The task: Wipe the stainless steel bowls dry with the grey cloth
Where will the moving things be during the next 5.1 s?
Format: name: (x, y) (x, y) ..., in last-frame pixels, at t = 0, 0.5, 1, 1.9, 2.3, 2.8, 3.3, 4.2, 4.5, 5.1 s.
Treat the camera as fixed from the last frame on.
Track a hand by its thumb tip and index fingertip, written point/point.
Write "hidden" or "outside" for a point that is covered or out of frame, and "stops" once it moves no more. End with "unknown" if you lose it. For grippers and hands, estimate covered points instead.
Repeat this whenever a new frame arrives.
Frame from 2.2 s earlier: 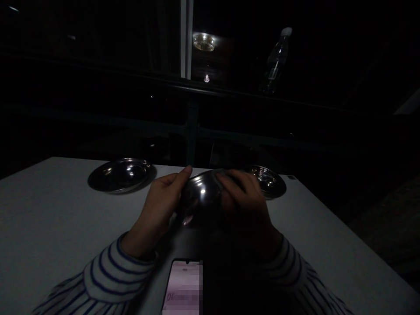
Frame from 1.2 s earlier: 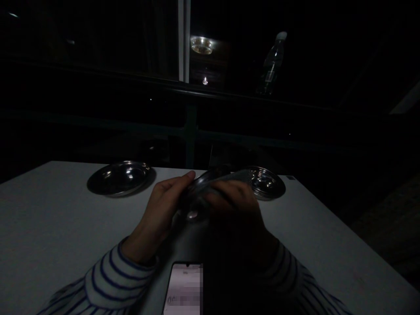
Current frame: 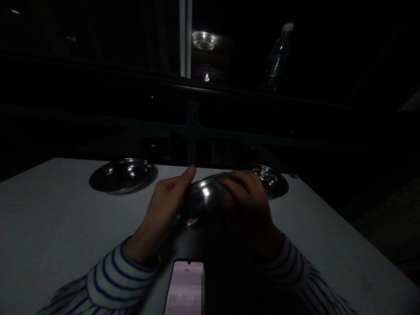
grey cloth: (226, 179) (228, 179) (236, 178) (235, 178) (229, 179) (227, 183) (234, 181) (232, 180) (234, 186) (232, 185)
left hand: (197, 170)/(191, 198) (196, 170)/(192, 190) (195, 169)/(192, 187) (200, 173)/(193, 194) (201, 174)/(197, 196) (204, 177)/(199, 196) (207, 180)/(207, 193) (199, 172)/(198, 197) (201, 172)/(199, 201) (192, 167)/(190, 194)
right hand: (222, 195)/(215, 182) (230, 191)/(222, 180) (215, 207)/(210, 193) (215, 205)/(208, 190) (216, 201)/(211, 186) (230, 190)/(221, 179) (205, 216)/(199, 199) (212, 205)/(207, 195) (200, 218)/(197, 202) (238, 184)/(227, 175)

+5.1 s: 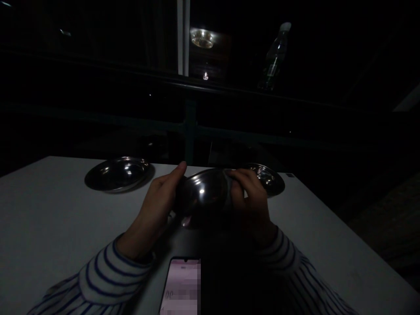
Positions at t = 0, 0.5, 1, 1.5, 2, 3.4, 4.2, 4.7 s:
grey cloth: (229, 183) (232, 182) (231, 181) (231, 176) (223, 175) (227, 179) (236, 173) (228, 171)
left hand: (188, 165)/(187, 191) (190, 167)/(192, 186) (196, 171)/(202, 183) (197, 173)/(199, 190) (196, 172)/(199, 187) (195, 169)/(194, 196) (204, 179)/(203, 195) (206, 182)/(215, 187)
right hand: (235, 183)/(224, 174) (239, 180)/(229, 169) (238, 179)/(229, 167) (207, 206)/(199, 192) (219, 193)/(213, 180) (229, 186)/(221, 177) (210, 206)/(205, 190) (220, 193)/(215, 180)

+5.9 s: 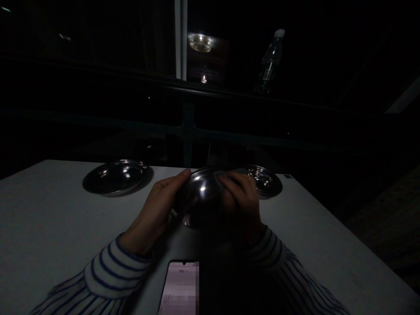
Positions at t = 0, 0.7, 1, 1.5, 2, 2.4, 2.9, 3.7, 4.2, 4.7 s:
grey cloth: (222, 179) (231, 182) (232, 186) (225, 188) (232, 177) (222, 179) (231, 176) (227, 179) (230, 176) (232, 184)
left hand: (193, 173)/(195, 189) (196, 174)/(196, 192) (201, 178)/(199, 199) (194, 172)/(196, 203) (197, 178)/(204, 192) (201, 181)/(207, 192) (201, 179)/(200, 198) (196, 176)/(198, 196) (196, 176)/(195, 199) (199, 181)/(207, 191)
right hand: (223, 194)/(216, 181) (206, 210)/(199, 195) (202, 214)/(196, 198) (194, 223)/(188, 209) (239, 183)/(228, 172) (226, 192)/(219, 181) (216, 201)/(210, 190) (232, 186)/(223, 175) (214, 201)/(207, 190) (239, 180)/(228, 171)

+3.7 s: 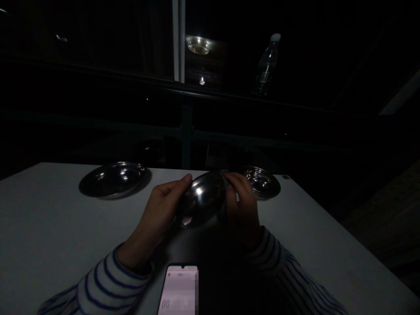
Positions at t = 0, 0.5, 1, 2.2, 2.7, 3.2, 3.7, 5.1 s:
grey cloth: (225, 180) (228, 177) (230, 186) (228, 178) (229, 186) (234, 183) (223, 178) (231, 180)
left hand: (194, 178)/(196, 198) (194, 178)/(193, 201) (197, 183)/(205, 193) (192, 177)/(193, 191) (197, 181)/(193, 199) (199, 183)/(200, 201) (205, 192)/(214, 195) (196, 179)/(200, 195)
right hand: (230, 187)/(221, 177) (212, 203)/(206, 192) (237, 181)/(226, 172) (209, 206)/(201, 193) (199, 219)/(189, 205) (199, 216)/(193, 199) (230, 187)/(220, 177) (237, 182)/(228, 172)

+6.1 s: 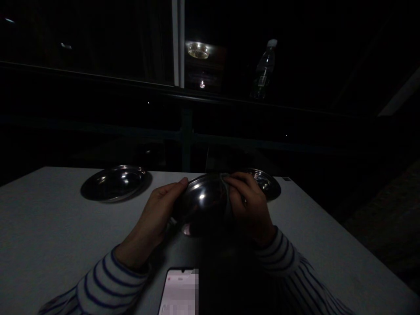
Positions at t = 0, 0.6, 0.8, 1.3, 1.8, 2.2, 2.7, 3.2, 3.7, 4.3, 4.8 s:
grey cloth: (226, 186) (229, 187) (226, 188) (224, 189) (221, 187) (220, 183) (217, 189) (224, 181) (222, 180) (221, 186) (223, 181)
left hand: (192, 182)/(193, 198) (195, 185)/(195, 201) (188, 179)/(192, 191) (186, 178)/(193, 188) (192, 181)/(195, 198) (192, 181)/(196, 200) (186, 180)/(191, 201) (198, 188)/(208, 192) (195, 183)/(198, 199) (197, 185)/(198, 197) (198, 187)/(202, 196)
right hand: (232, 190)/(221, 181) (197, 222)/(192, 205) (229, 191)/(218, 180) (228, 191)/(218, 176) (225, 192)/(216, 181) (225, 191)/(215, 182) (188, 232)/(181, 221) (234, 187)/(221, 179) (217, 197)/(211, 188) (225, 191)/(218, 182) (229, 187)/(221, 178)

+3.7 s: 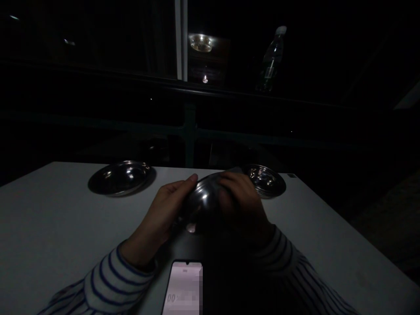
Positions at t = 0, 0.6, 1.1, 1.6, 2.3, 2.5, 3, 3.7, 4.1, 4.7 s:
left hand: (199, 178)/(202, 194) (201, 179)/(202, 191) (202, 182)/(206, 191) (200, 181)/(203, 194) (199, 178)/(200, 194) (198, 177)/(199, 196) (199, 179)/(200, 192) (200, 179)/(202, 194) (204, 182)/(206, 194) (204, 187)/(209, 191)
right hand: (221, 192)/(215, 183) (230, 187)/(222, 178) (234, 182)/(225, 173) (221, 193)/(214, 183) (208, 207)/(201, 194) (220, 194)/(212, 184) (227, 188)/(218, 179) (204, 216)/(197, 201) (220, 195)/(212, 184) (215, 202)/(207, 191)

